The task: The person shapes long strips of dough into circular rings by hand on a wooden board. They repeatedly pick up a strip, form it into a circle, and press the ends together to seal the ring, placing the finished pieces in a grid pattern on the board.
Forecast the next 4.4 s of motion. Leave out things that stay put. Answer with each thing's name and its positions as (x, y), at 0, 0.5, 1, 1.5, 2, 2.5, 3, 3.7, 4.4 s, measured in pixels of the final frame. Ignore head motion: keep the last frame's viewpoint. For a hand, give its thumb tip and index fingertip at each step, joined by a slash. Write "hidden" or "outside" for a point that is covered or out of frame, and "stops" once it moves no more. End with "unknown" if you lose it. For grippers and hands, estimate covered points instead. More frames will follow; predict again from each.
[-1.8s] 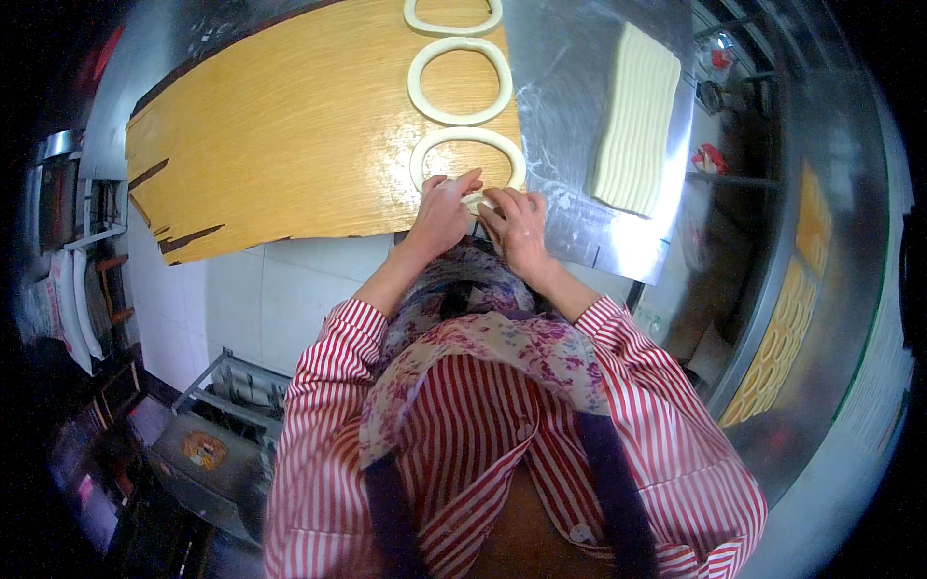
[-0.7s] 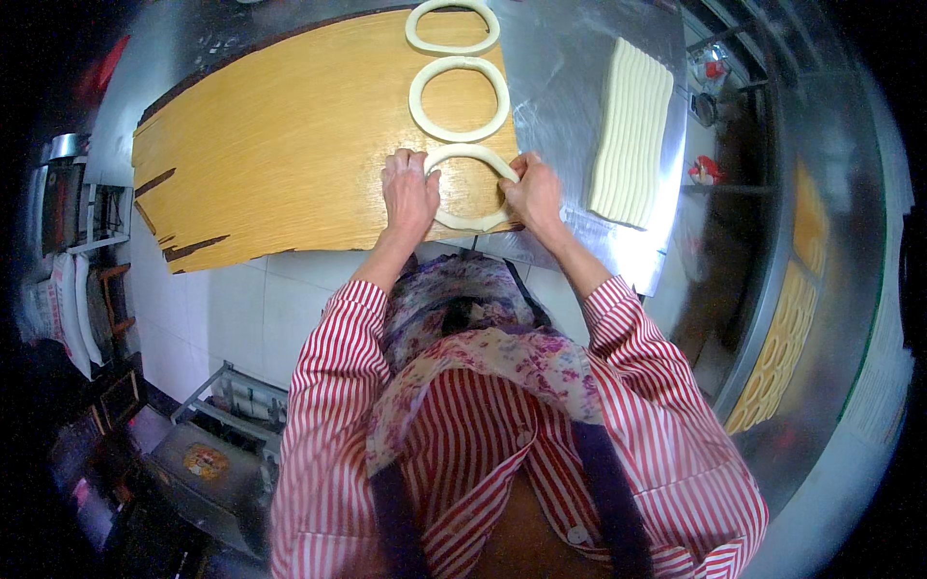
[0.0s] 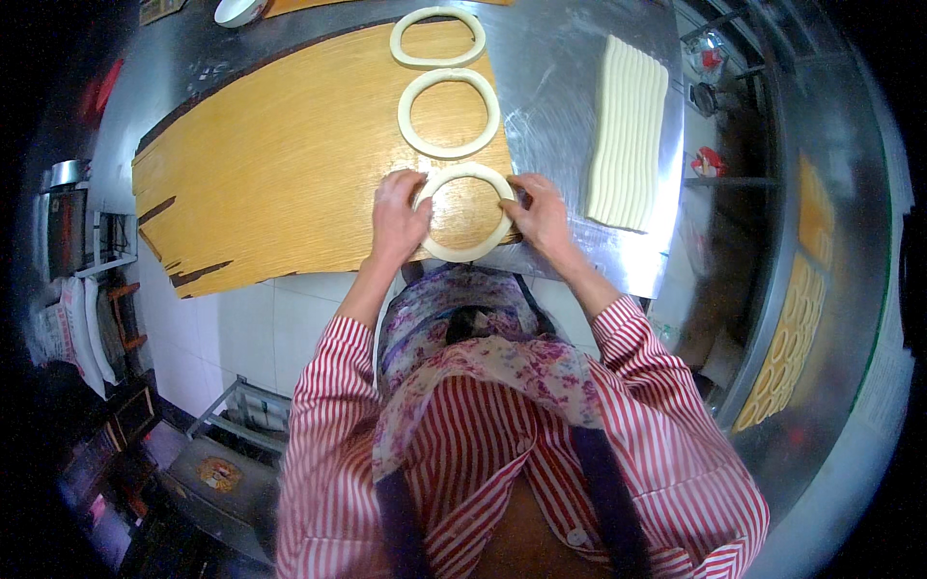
pale dough strip/ring: hidden hidden hidden (599, 128) (586, 113) (570, 100) (455, 9) (360, 63) (358, 60)
left hand: (425, 201)/(425, 183) (442, 183)/(432, 166) (444, 254)/(447, 230) (494, 175)/(503, 156) (574, 87)/(607, 83) (571, 64)/(584, 65) outside (328, 73)/(317, 69) (325, 115)/(334, 104)
right hand: (507, 201)/(513, 183) (494, 208)/(513, 167) (494, 260)/(492, 232) (554, 182)/(589, 163) (533, 154)/(564, 134) (540, 169)/(558, 160) (509, 63)/(516, 55) (397, 64)/(413, 52) (404, 85)/(388, 78)

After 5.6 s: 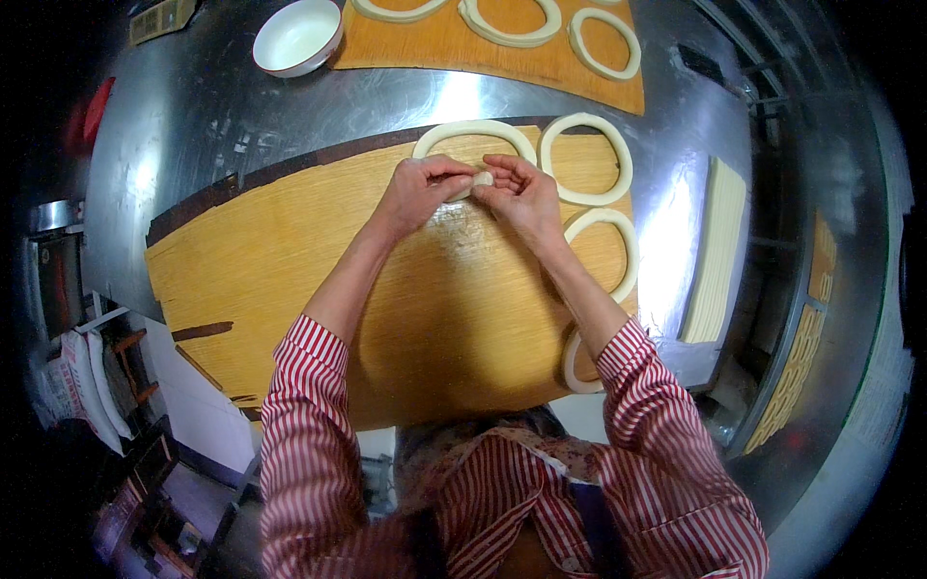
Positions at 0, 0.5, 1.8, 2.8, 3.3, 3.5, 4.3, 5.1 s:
left hand: (467, 182)/(472, 173) (472, 185)/(476, 180) (477, 207)/(478, 194) (489, 205)/(480, 199) (473, 214)/(476, 197) (477, 220)/(477, 205) (487, 208)/(485, 201) (462, 209)/(482, 167)
right hand: (475, 195)/(484, 159) (477, 201)/(483, 158) (504, 213)/(504, 199) (501, 205)/(500, 195) (488, 213)/(493, 202) (501, 209)/(499, 190) (502, 207)/(499, 198) (493, 221)/(495, 210)

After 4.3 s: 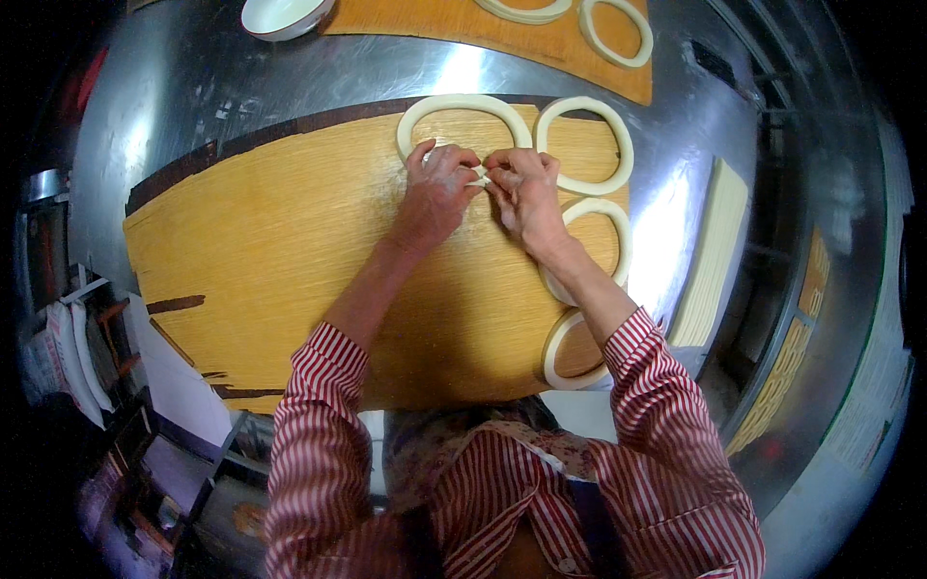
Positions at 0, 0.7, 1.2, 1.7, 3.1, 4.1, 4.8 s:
left hand: (474, 187)/(474, 179) (448, 187)/(473, 144) (476, 185)/(487, 154) (473, 225)/(479, 184) (462, 113)/(462, 89) (431, 134)/(435, 95) (461, 210)/(460, 191)
right hand: (491, 187)/(489, 177) (480, 202)/(483, 190) (509, 234)/(505, 201) (516, 135)/(527, 113) (500, 125)/(507, 107) (481, 115)/(489, 89) (511, 163)/(528, 112)

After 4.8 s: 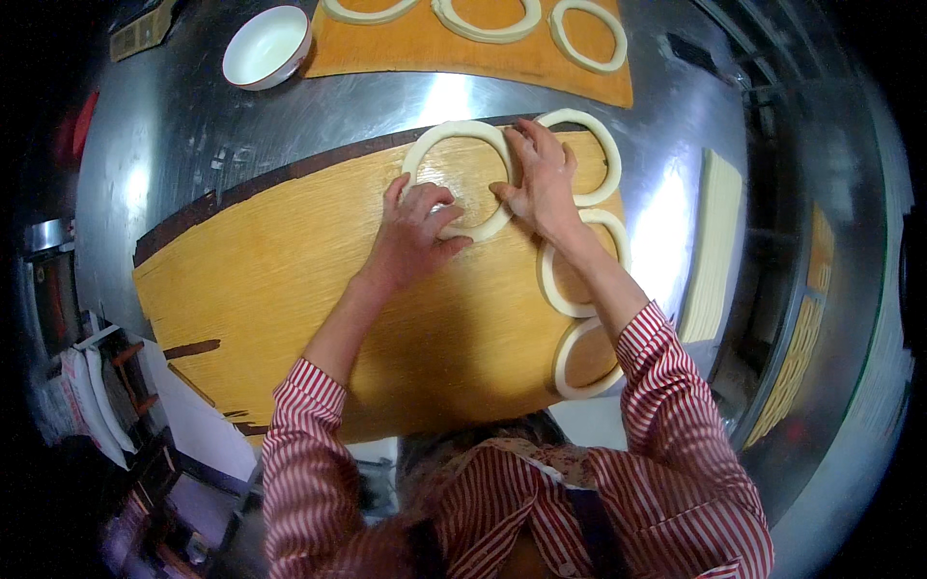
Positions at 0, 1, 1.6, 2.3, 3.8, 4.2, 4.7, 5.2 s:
pale dough strip/ring: hidden (687, 253) (671, 230) (628, 264) (481, 289) (483, 277) stops
left hand: (457, 237)/(454, 219) (654, 219)/(685, 207) (665, 176)/(688, 180) (578, 227)/(566, 203) (477, 335)/(477, 320) (472, 309)/(473, 294) (485, 316)/(481, 303) (498, 326)/(494, 308)
right hand: (501, 185)/(512, 133) (634, 305)/(667, 289) (642, 309)/(664, 288) (654, 324)/(653, 312) (505, 341)/(498, 318) (485, 317)/(487, 281) (509, 328)/(496, 296) (511, 325)/(510, 307)

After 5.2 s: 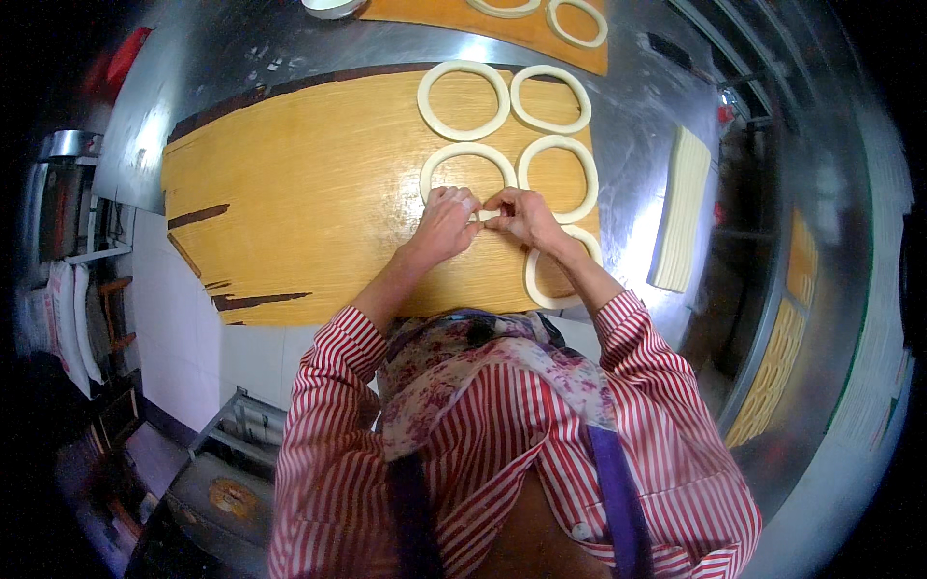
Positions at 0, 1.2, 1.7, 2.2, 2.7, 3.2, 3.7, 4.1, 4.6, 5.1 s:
pale dough strip/ring: (468, 182) (467, 183) (467, 181) (467, 182) (467, 180) (467, 181) (469, 181) (468, 182) (466, 186) (480, 168)
left hand: (478, 227)/(476, 211) (471, 214)/(467, 209) (465, 219)/(467, 205) (463, 229)/(465, 218) (470, 219)/(466, 211) (470, 224)/(467, 215) (453, 220)/(473, 190) (474, 219)/(480, 198) (466, 235)/(471, 209) (451, 170)/(441, 153)
right hand: (490, 223)/(489, 210) (484, 215)/(485, 208) (483, 221)/(481, 211) (487, 236)/(486, 218) (484, 217)/(485, 210) (487, 225)/(484, 215) (476, 231)/(478, 221) (495, 240)/(489, 224) (506, 179)/(514, 162) (516, 172)/(525, 154)

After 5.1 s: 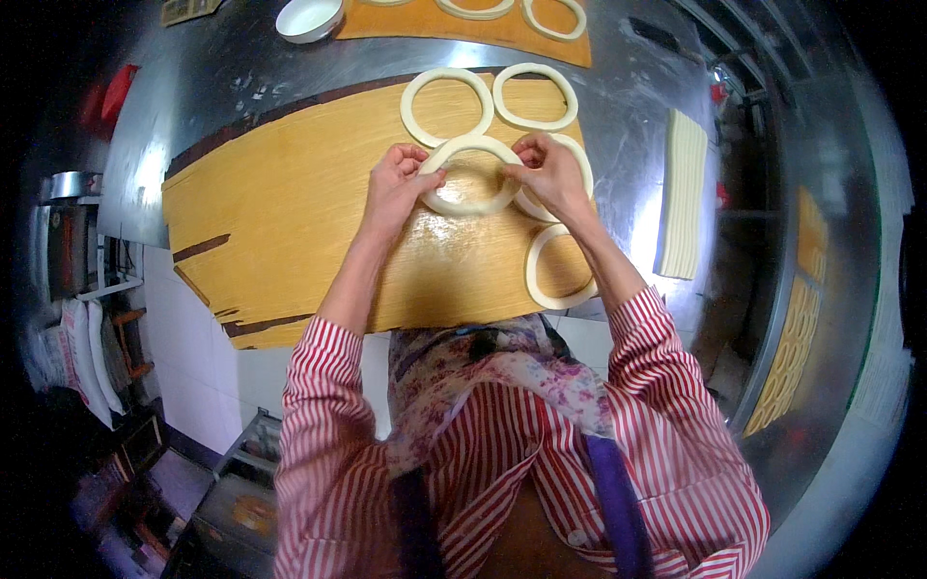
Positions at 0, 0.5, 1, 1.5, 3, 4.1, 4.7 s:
pale dough strip/ring: (471, 175) (465, 213) (466, 198) (466, 194) hidden (469, 208) (469, 208)
pale dough strip: hidden hidden hidden hidden (654, 187) (604, 223) (470, 246)
left hand: (441, 180)/(430, 164) (446, 195)/(436, 171) (444, 178)/(437, 155) (461, 191)/(467, 176) (632, 152)/(659, 154) (557, 167)/(548, 154) (423, 295)/(411, 298)
right hand: (508, 175)/(516, 156) (492, 202)/(495, 179) (492, 185)/(497, 155) (499, 218)/(512, 194) (613, 225)/(639, 208) (639, 267)/(634, 265) (507, 291)/(520, 280)

